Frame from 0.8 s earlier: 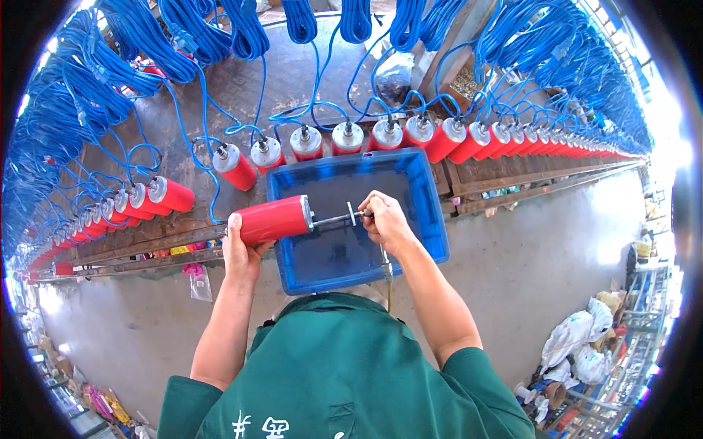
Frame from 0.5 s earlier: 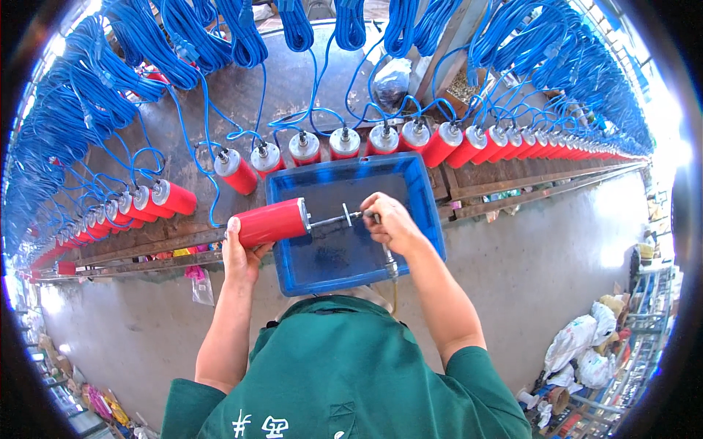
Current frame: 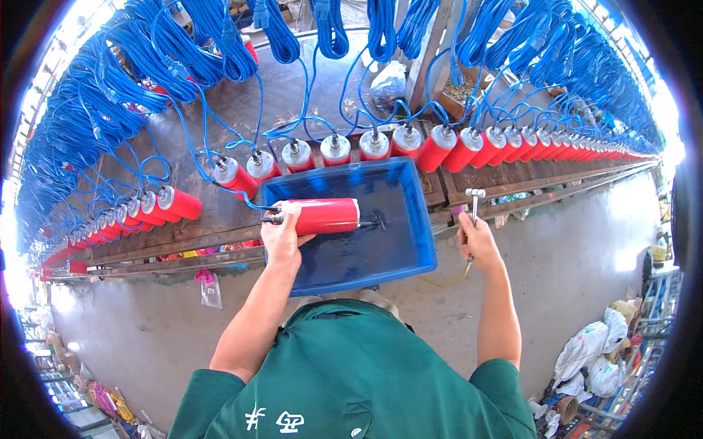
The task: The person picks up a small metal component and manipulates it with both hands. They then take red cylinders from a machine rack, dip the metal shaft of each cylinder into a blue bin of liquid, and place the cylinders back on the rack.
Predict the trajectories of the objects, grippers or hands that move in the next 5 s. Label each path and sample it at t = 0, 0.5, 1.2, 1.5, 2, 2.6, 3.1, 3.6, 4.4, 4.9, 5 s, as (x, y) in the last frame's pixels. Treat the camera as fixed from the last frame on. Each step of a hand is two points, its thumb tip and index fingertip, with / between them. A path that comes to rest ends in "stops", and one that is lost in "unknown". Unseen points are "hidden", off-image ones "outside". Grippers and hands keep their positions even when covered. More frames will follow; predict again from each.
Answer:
red cylinder with blue cable: (320, 216) (328, 221) (329, 229) (327, 230) (327, 230) (327, 230) (327, 230) (327, 230) (330, 230) stops
metal air nozzle with yellow hose: (475, 215) (473, 200) (448, 194) stops
left hand: (297, 203)/(289, 202) (307, 216)/(307, 217) (329, 249)/(329, 238) (336, 260)/(333, 243) (344, 271)/(342, 250) (350, 274)/(351, 251) (348, 277)/(348, 253) (339, 269)/(339, 247) (346, 230)/(350, 213) (340, 229)/(351, 211) (336, 236)/(350, 211)
right hand: (461, 215)/(461, 233) (471, 210)/(472, 210) (458, 220)/(457, 201) (464, 262)/(468, 250) (422, 322)/(424, 321) (432, 318)/(428, 314) (427, 313)/(423, 311) (425, 318)/(421, 315) stops

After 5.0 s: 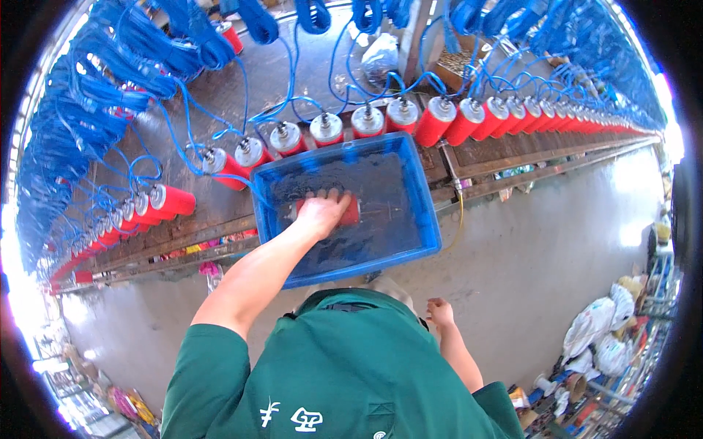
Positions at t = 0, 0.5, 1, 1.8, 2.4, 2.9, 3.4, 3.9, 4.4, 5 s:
red cylinder with blue cable: (328, 210) (308, 210) (270, 227) (254, 233) (266, 232) (265, 231) (266, 232) (262, 233) stops
metal rod fitting with T-handle: (381, 210) (359, 224) (333, 231) (304, 228) (324, 228) (316, 228) (319, 229) (305, 234) (302, 234) (303, 229)
left hand: (335, 219)/(348, 192) (302, 230)/(330, 189) (273, 248)/(297, 200) (269, 246)/(277, 203) (275, 247)/(289, 202) (275, 247)/(287, 201) (276, 245)/(288, 202) (272, 247)/(288, 205) stops
right hand: (430, 303)/(428, 301) (449, 232)/(451, 223) (344, 243)/(351, 230) (334, 230)/(324, 225) (343, 230)/(352, 220) (351, 207)/(340, 212) (347, 229)/(339, 220) (326, 235)/(334, 226) (317, 239)/(323, 229) (321, 233)/(325, 219)

